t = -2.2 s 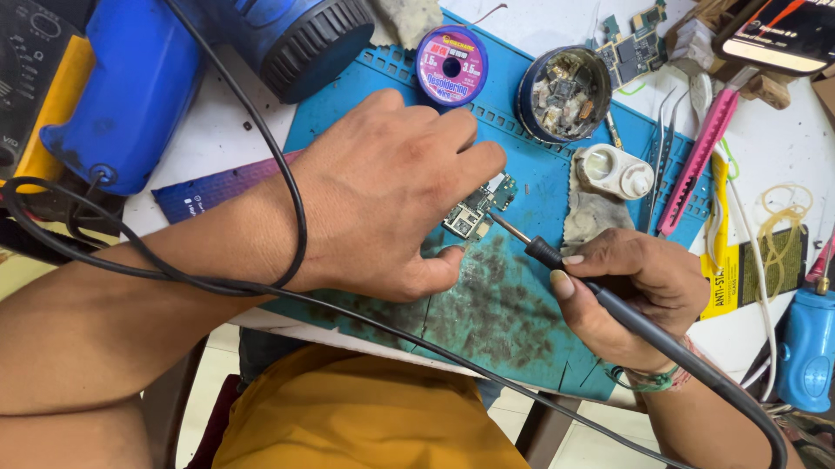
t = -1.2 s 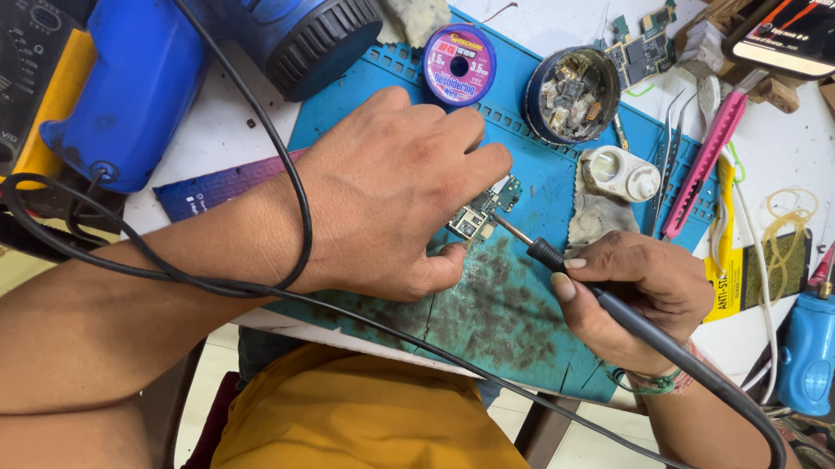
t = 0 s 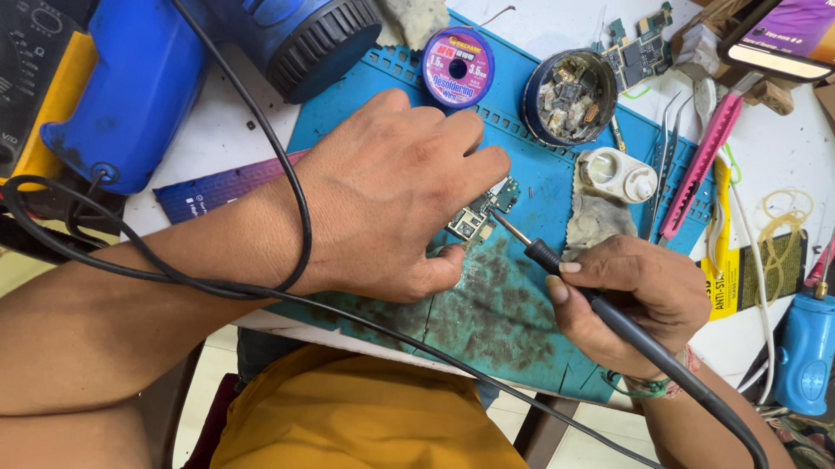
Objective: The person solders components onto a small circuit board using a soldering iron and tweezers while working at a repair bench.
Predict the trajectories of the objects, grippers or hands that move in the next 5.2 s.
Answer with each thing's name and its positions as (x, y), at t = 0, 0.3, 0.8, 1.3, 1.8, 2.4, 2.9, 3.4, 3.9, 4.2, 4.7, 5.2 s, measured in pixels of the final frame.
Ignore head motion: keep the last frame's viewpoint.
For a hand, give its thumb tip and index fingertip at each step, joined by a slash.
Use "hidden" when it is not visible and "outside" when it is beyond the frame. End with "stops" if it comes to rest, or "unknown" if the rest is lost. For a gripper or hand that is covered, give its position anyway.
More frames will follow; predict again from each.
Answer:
black soldering iron: (581, 287) (581, 285) (581, 285) (581, 286) (578, 286) (613, 262) (592, 283) (569, 119) (556, 112) (554, 116) (552, 117) (544, 121)
curved metal tweezers: (661, 163) (661, 163) (661, 163) (661, 163) (661, 163) (661, 163) (661, 163) (661, 163) (679, 160) (693, 170) (732, 171) (759, 159)
small green circuit board: (478, 205) (478, 205) (478, 205) (479, 204) (477, 204) (499, 184) stops
left hand: (456, 254)/(474, 187) (456, 253)/(474, 187) (455, 255)/(475, 187) (456, 255)/(477, 187) (456, 254)/(475, 186) (536, 309)/(518, 246) (606, 350)/(590, 334) (561, 187)/(516, 192) (555, 178)/(517, 176) (552, 182)/(516, 177) (541, 188)/(501, 176) (531, 190)/(511, 167)
right hand: (563, 277)/(576, 269) (564, 277)/(577, 269) (563, 278)/(576, 270) (561, 277)/(575, 270) (560, 278)/(573, 270) (579, 270)/(631, 247) (560, 298)/(616, 249) (698, 226)/(724, 232) (682, 203)/(707, 196) (714, 199)/(723, 222) (795, 197)/(819, 208) (701, 151)/(708, 139)

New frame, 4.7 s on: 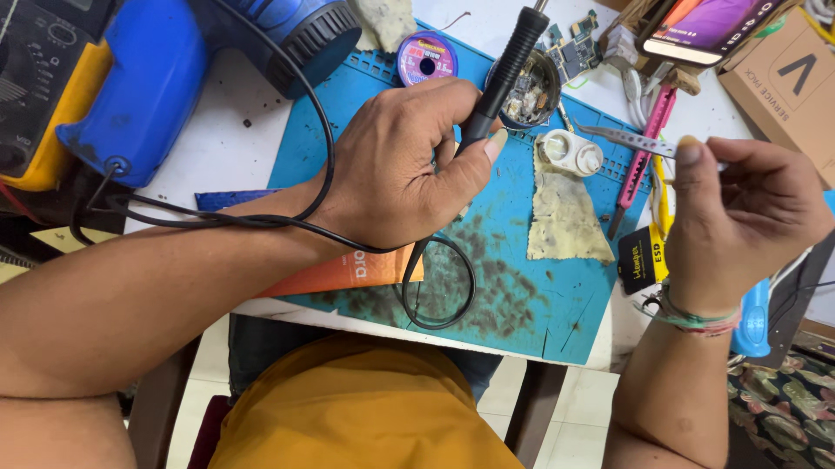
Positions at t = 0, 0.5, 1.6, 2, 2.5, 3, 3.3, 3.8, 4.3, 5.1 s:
black soldering iron: (496, 91) (490, 95) (491, 104) (492, 103) (494, 100) (495, 101) (493, 103) (490, 101) (489, 95) (474, 107)
curved metal tweezers: (655, 146) (672, 131) (590, 121) (591, 122) (601, 120) (622, 127) (616, 132) (615, 154) (632, 161) (546, 209)
left hand: (494, 152)/(461, 148) (486, 154)/(468, 139) (479, 154)/(465, 139) (479, 153)/(475, 133) (476, 153)/(465, 138) (480, 155)/(476, 133) (481, 153)/(481, 124) (475, 154)/(474, 130) (476, 152)/(465, 129) (452, 153)/(412, 166)
right hand: (700, 154)/(719, 161) (621, 119)/(625, 110) (546, 104)/(553, 101) (542, 104)/(550, 102) (551, 108)/(558, 101) (566, 107)/(577, 107) (575, 119)/(580, 117) (582, 148)/(578, 145) (585, 156)/(591, 146) (500, 203)/(501, 190)

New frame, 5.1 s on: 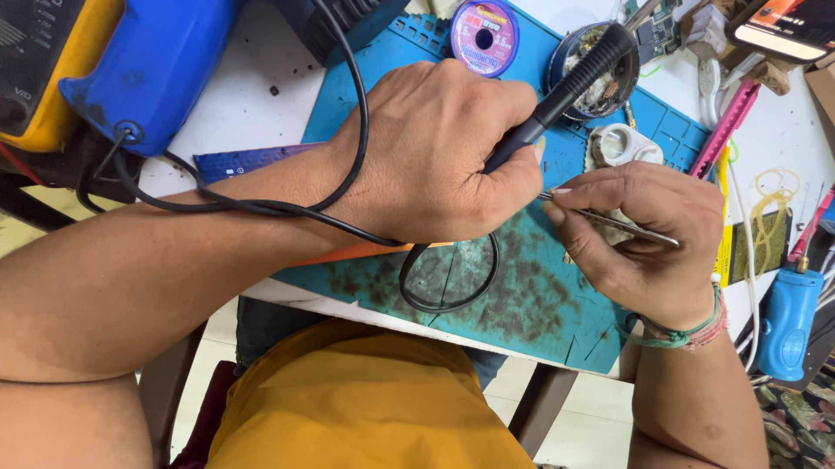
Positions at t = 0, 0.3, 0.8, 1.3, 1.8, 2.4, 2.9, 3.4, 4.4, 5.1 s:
black soldering iron: (558, 100) (557, 102) (558, 103) (620, 113) (618, 140) (619, 104) (653, 132) outside (725, 234) (610, 273)
curved metal tweezers: (598, 216) (593, 218) (589, 221) (607, 131) (595, 127) (631, 81) (648, 104) (640, 16) (615, 91) (558, 144)
left hand: (524, 151)/(474, 159) (525, 152)/(477, 156) (530, 153)/(483, 152) (565, 186)/(576, 146) (549, 200)/(562, 158) (565, 170)/(590, 107) (571, 224)/(596, 125) (580, 79)/(617, 60) (591, 132)/(619, 108) (549, 173)/(542, 156)
right hand: (561, 209)/(567, 196) (561, 212)/(562, 196) (558, 214)/(563, 197) (657, 159)/(630, 123) (679, 142)/(631, 123) (697, 165)/(638, 146) (608, 169)/(587, 177) outside (748, 229)/(735, 197) (588, 253)/(608, 251)

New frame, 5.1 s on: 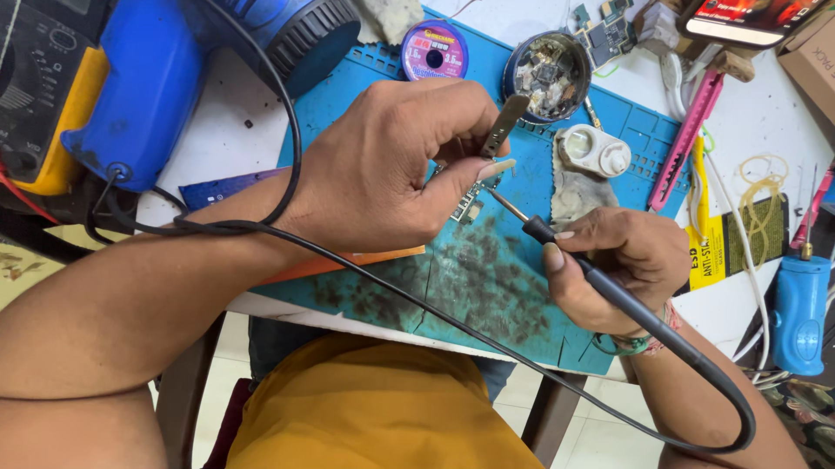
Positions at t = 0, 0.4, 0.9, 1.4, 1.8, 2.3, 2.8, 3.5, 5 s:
black soldering iron: (579, 263) (565, 261) (560, 261) stops
right hand: (556, 245)/(575, 241) (541, 248)/(559, 240) (536, 246)/(552, 238) stops

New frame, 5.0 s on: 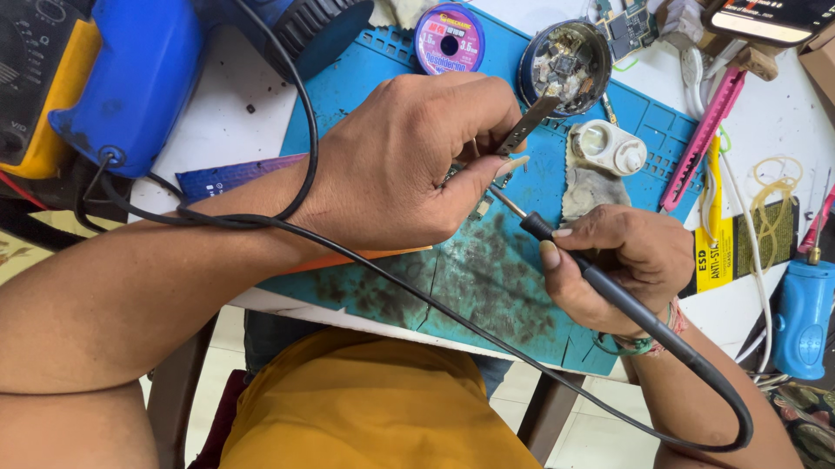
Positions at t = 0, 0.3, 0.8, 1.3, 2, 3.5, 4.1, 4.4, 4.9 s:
black soldering iron: (575, 259) (576, 259) (575, 262) (575, 262) (575, 262) (646, 257) (668, 248) stops
curved metal tweezers: (515, 137) (515, 135) (513, 135) (513, 132) (514, 132) hidden (518, 64) (533, 48) (535, 44)
left hand: (502, 167)/(498, 145) (501, 164)/(498, 142) (500, 163)/(498, 141) (497, 159)/(496, 141) (500, 160)/(498, 142) (444, 81)/(497, 36) (459, 230)/(462, 141) (460, 242)/(484, 139) (452, 228)/(472, 144)
right hand: (554, 241)/(573, 238) (553, 241)/(572, 238) (552, 244)/(570, 241) (553, 245)/(570, 241) (551, 244)/(570, 242) (645, 243)/(673, 224) (655, 237)/(689, 226) stops

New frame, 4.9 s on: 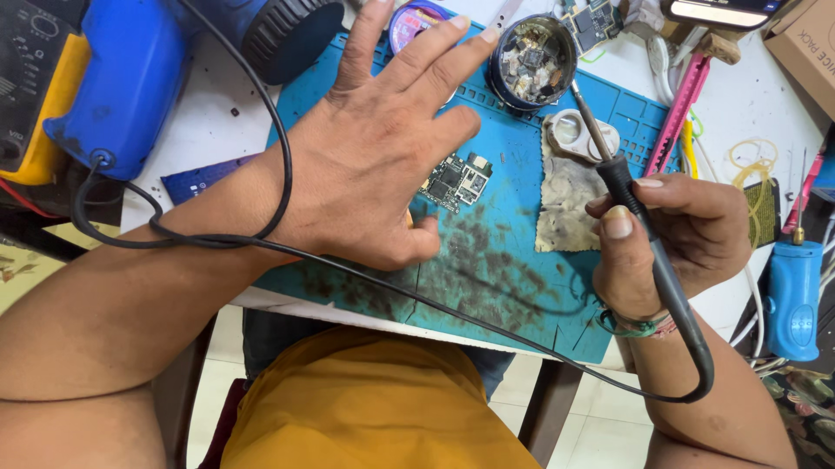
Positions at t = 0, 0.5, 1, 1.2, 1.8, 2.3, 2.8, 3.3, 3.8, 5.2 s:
black soldering iron: (639, 219) (594, 219) (558, 240) (549, 238) (543, 232) stops
curved metal tweezers: (493, 34) (474, 49) stops
left hand: (430, 215)/(442, 133) (451, 210)/(413, 127) (428, 217)/(440, 129) (436, 213)/(435, 130) (431, 213)/(433, 132) stops
right hand: (625, 210)/(658, 194) (572, 208)/(599, 191) (533, 229)/(551, 219) (522, 228)/(540, 217) (515, 224)/(530, 210) stops

